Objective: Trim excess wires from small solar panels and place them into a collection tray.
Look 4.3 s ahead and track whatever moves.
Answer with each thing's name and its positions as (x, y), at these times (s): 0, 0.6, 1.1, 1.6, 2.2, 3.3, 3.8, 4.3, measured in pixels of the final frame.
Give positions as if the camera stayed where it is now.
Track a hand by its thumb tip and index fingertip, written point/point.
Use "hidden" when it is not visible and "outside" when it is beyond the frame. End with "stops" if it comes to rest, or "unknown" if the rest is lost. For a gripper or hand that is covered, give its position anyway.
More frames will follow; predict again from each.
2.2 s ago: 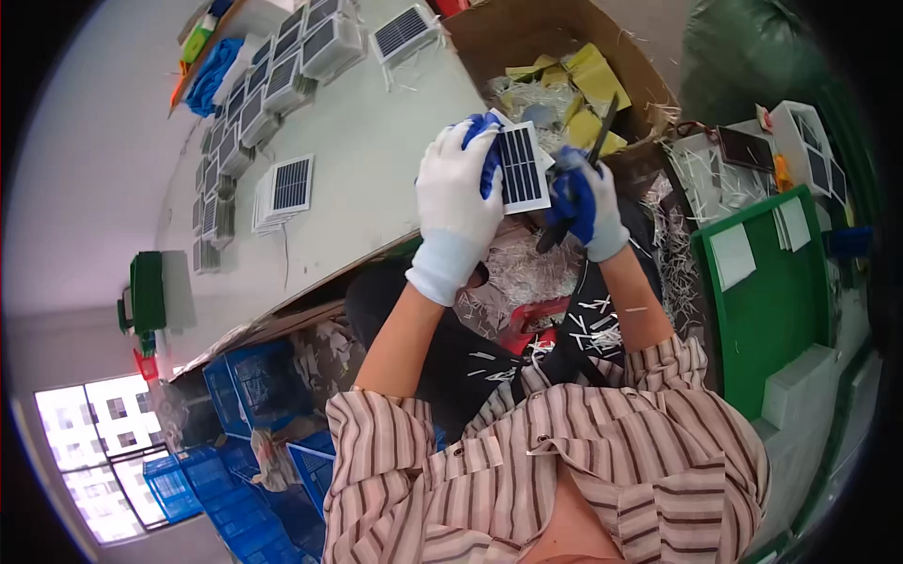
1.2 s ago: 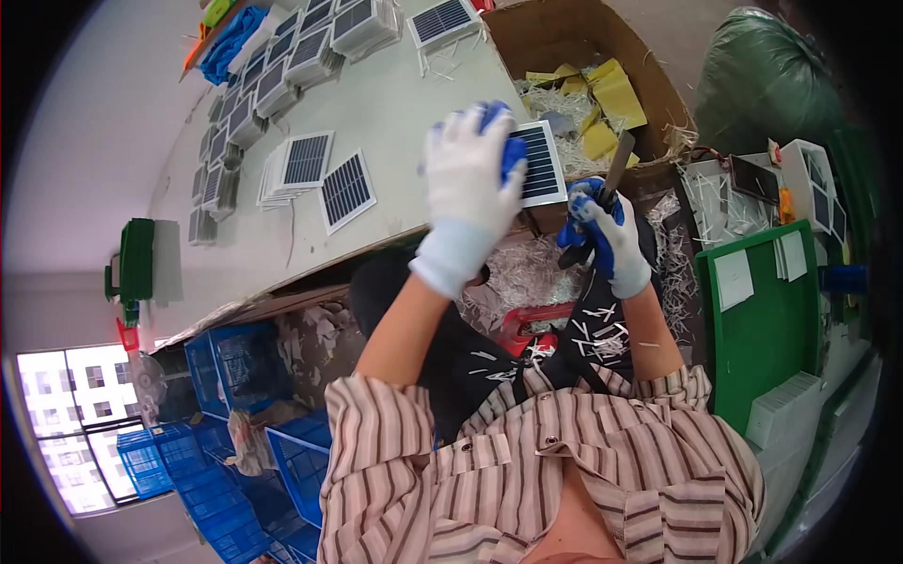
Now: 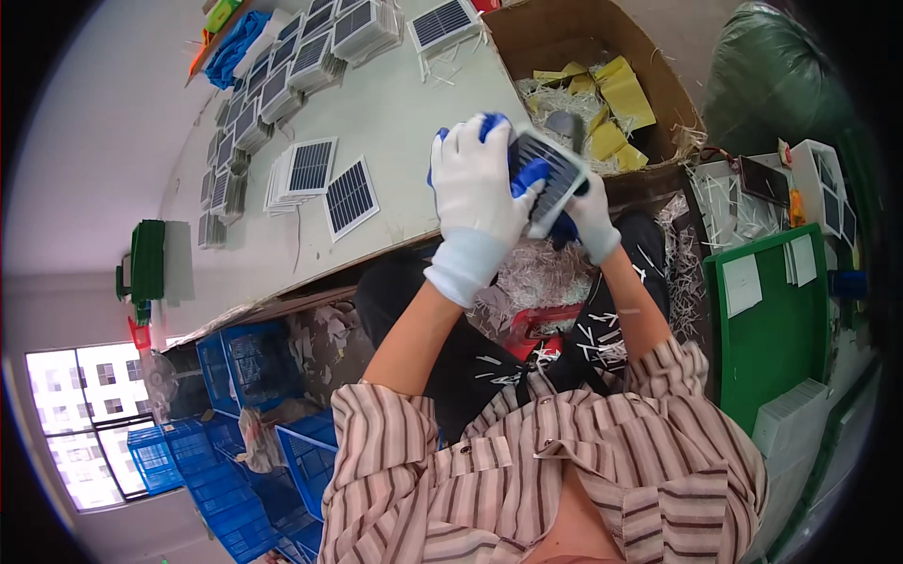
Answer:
dark flat-bladed knife: hidden (584, 212) (584, 187) (583, 219) (586, 186) hidden (595, 177) (786, 267)
small white-edged solar panel: (350, 199) (350, 199) (350, 199) (350, 199) (350, 199) (350, 199) (350, 199) (453, 202)
small white-edged solar panel: (542, 178) (551, 172) (542, 174) (546, 170) (540, 169) (557, 178) (548, 185) (752, 277)
left hand: (531, 170)/(517, 131) (542, 169)/(536, 131) (524, 171)/(520, 131) (535, 168)/(535, 133) (529, 175)/(521, 133) (528, 173)/(540, 138) (536, 177)/(543, 136) (441, 211)/(449, 170)
right hand: (565, 167)/(542, 162) (556, 212)/(565, 188) (553, 196)/(550, 188) (546, 231)/(558, 206) (557, 196)/(551, 187) (542, 164)/(553, 154) (585, 186)/(577, 155) (767, 279)/(773, 281)

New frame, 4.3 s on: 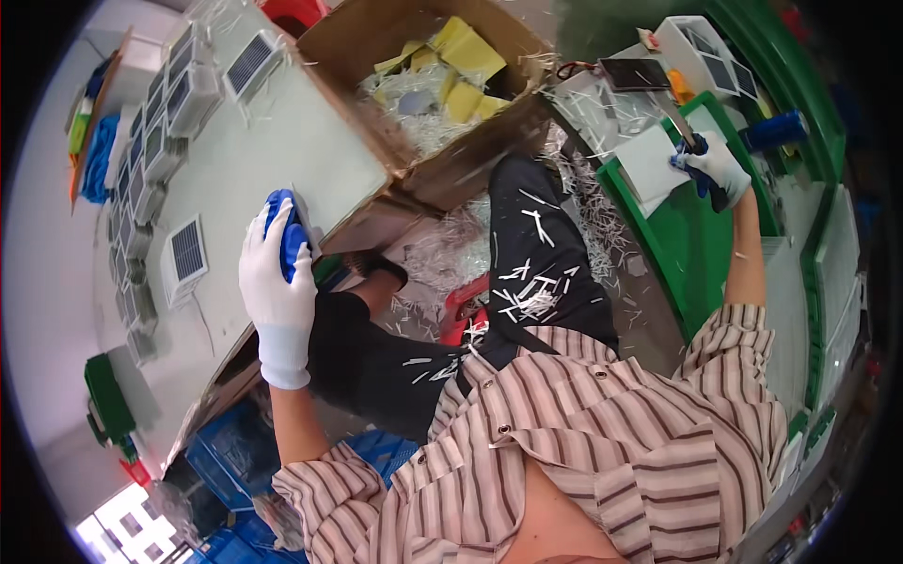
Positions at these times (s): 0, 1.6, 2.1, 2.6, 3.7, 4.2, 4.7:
dark flat-bladed knife: (689, 138) (363, 97) (416, 277) hidden (449, 192) (453, 154) (457, 118)
small white-edged solar panel: (301, 233) (377, 156) (364, 162) (364, 169) (357, 172) (372, 169) (386, 186)
left hand: (295, 247)/(285, 204) (374, 163)/(357, 121) (356, 159)/(347, 127) (373, 167)/(356, 130) (363, 168)/(348, 133) (379, 175)/(364, 138) (382, 178)/(380, 137)
right hand: (672, 159)/(680, 158) (390, 121)/(358, 126) (419, 286)/(410, 272) (381, 131)/(358, 133) (427, 228)/(423, 207) (394, 142)/(384, 144) (437, 146)/(431, 127)

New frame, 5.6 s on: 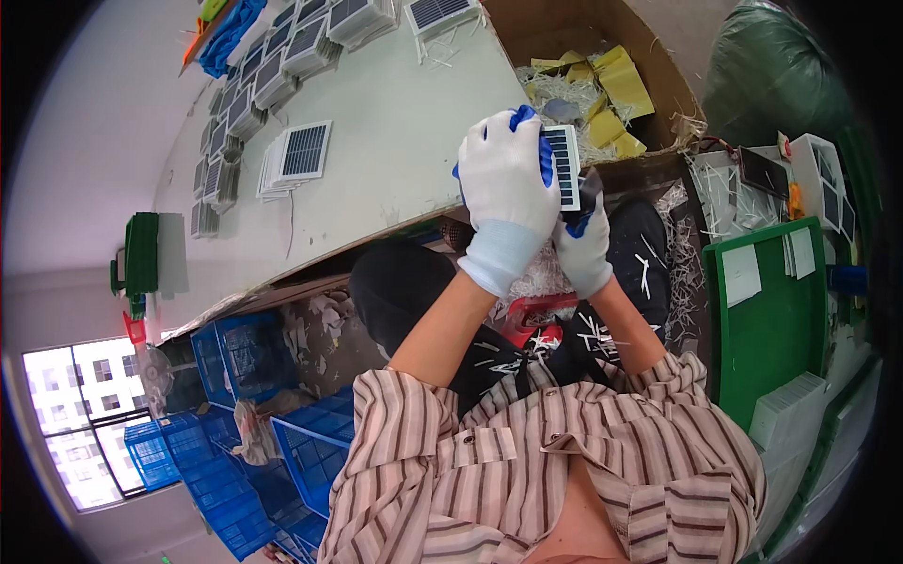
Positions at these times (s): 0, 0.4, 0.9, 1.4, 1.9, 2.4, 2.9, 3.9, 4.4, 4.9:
dark flat-bladed knife: (584, 204) (589, 132) (716, 214) (785, 284) (676, 291) (586, 165) (571, 209) (569, 94) (542, 263) (532, 88)
small white-edged solar panel: (553, 169) (547, 171) (693, 203) (757, 279) (742, 274) stops
small white-edged solar panel: (305, 151) (305, 151) (309, 157) (369, 123) (398, 135) (543, 152) (547, 156) (559, 163) (548, 155) (549, 162)
fanned stack of solar panels: (292, 162) (292, 162) (298, 167) (364, 127) stops
left hand: (539, 156)/(536, 122) (540, 159)/(544, 121) (302, 136)/(273, 140) (368, 120)/(344, 83) (425, 129)/(430, 96) (534, 145)/(533, 114) (538, 143)/(542, 113) (551, 154)/(536, 111) (531, 145)/(532, 112) (542, 160)/(537, 120)
right hand: (545, 206)/(567, 180) (559, 143)/(579, 113) (723, 229)/(725, 214) (768, 286)/(774, 295) (674, 293)/(668, 296) (555, 179)/(561, 183) (549, 224)/(552, 225) (567, 145)/(543, 131) (539, 265)/(541, 255) (568, 123)/(529, 121)

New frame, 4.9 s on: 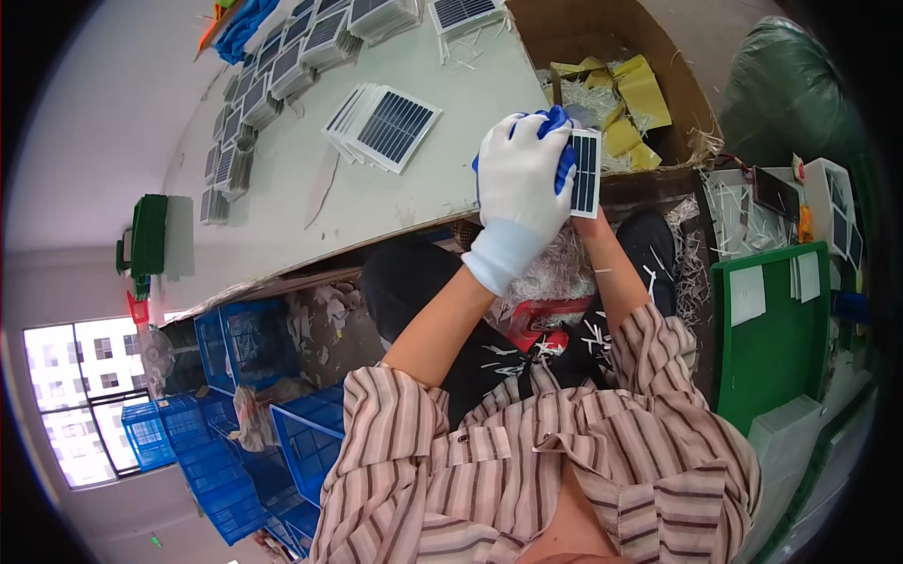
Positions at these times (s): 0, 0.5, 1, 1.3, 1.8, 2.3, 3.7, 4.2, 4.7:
dark flat-bladed knife: (557, 96) (596, 221) (602, 172) (603, 148) (606, 236) (605, 148) (612, 176) (601, 208) (596, 180)
small white-edged solar panel: (571, 173) (569, 171) (574, 167) (568, 176) (565, 173) (564, 180) (752, 298) stops
small white-edged solar panel: (397, 127) (397, 127) (397, 127) (397, 127) (397, 127) (397, 127) (584, 169) (577, 168) (557, 167)
left hand: (565, 171)/(563, 131) (551, 165)/(567, 130) (558, 165)/(562, 132) (546, 171)/(546, 124) (549, 167)/(558, 132) (546, 167)/(549, 126) (549, 165)/(554, 130) (554, 167)/(557, 131) (541, 166)/(536, 125)
right hand: (590, 134)/(551, 128) (566, 241)/(563, 233) (574, 154)/(562, 136) (577, 180)/(566, 169) (563, 253)/(570, 229) (571, 162)/(589, 130) (576, 194)/(580, 193) (569, 208)/(590, 182) (576, 189)/(566, 179)

